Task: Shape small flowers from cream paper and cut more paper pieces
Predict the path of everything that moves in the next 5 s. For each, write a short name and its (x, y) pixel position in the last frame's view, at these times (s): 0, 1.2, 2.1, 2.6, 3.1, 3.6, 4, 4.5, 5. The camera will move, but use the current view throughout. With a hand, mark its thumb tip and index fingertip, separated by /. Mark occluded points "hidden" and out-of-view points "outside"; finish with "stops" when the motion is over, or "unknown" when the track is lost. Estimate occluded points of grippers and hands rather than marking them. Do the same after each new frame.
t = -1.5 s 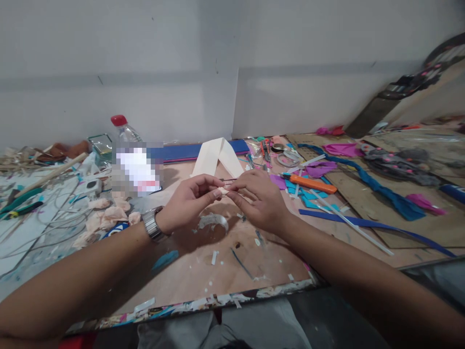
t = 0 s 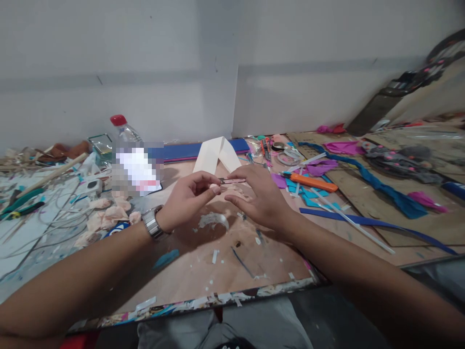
left hand: (223, 188)/(221, 185) (225, 192)/(224, 184) (226, 193)/(228, 175) (224, 195)/(232, 175) (224, 196)/(234, 174) (223, 190)/(229, 173) (229, 196)/(227, 181) (228, 195)/(220, 197) (226, 190)/(218, 196)
right hand: (226, 194)/(228, 182) (227, 193)/(226, 193) (224, 195)/(225, 191) (225, 195)/(227, 196) (224, 196)/(224, 194) (226, 191)/(224, 186) stops

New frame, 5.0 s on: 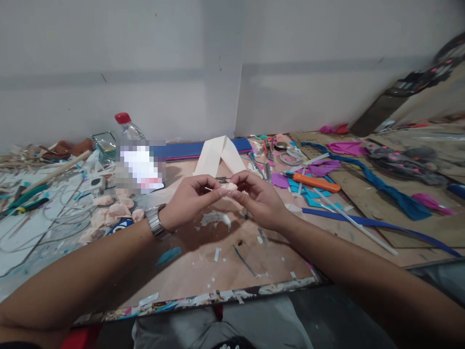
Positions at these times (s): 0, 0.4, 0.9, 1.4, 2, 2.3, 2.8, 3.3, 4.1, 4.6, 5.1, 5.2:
left hand: (230, 189)/(221, 195) (227, 188)/(221, 196) (231, 195)/(222, 195) (226, 194)/(222, 185) (230, 195)/(226, 185) (228, 191)/(228, 181) (228, 188)/(228, 187) (231, 193)/(232, 187) (231, 192)/(230, 188) (225, 185)/(225, 182) (228, 188)/(228, 187) (230, 190)/(230, 188)

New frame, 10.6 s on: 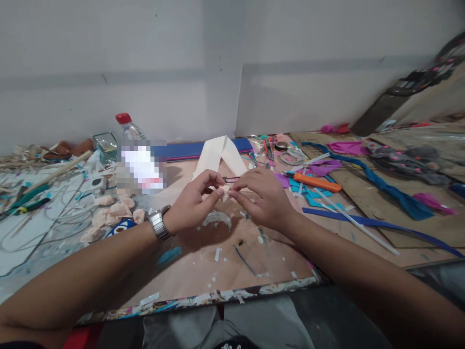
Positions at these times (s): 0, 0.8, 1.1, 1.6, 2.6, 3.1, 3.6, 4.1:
left hand: (226, 189)/(224, 186) (227, 189)/(225, 187) (229, 194)/(229, 186) (229, 196)/(231, 174) (227, 192)/(224, 192) (230, 199)/(223, 202) (229, 199)/(221, 199) (226, 197)/(221, 202)
right hand: (230, 192)/(232, 193) (228, 193)/(231, 192) (227, 195)/(232, 195) (227, 199)/(223, 194) (230, 193)/(234, 184) (232, 192)/(234, 185) (234, 188)/(235, 187) (229, 198)/(231, 191)

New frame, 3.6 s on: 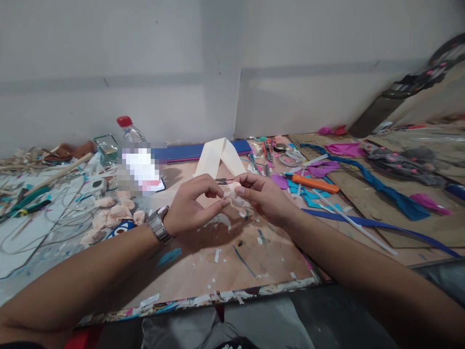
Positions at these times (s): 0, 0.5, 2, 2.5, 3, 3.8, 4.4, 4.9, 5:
small cream paper flower piece: (232, 192) (229, 197) (227, 198) (227, 199) (226, 195) (224, 194) stops
left hand: (229, 201)/(220, 200) (225, 199)/(221, 203) (231, 202)/(230, 187) (230, 203)/(231, 193) (229, 197)/(228, 191) (227, 196)/(229, 191) (228, 197)/(227, 192) (227, 192)/(227, 181) (227, 194)/(229, 181)
right hand: (233, 189)/(235, 188) (229, 199)/(230, 193) (228, 203)/(229, 194) (230, 199)/(232, 195) (230, 198)/(234, 194) (229, 195)/(232, 198) (227, 198)/(231, 198) stops

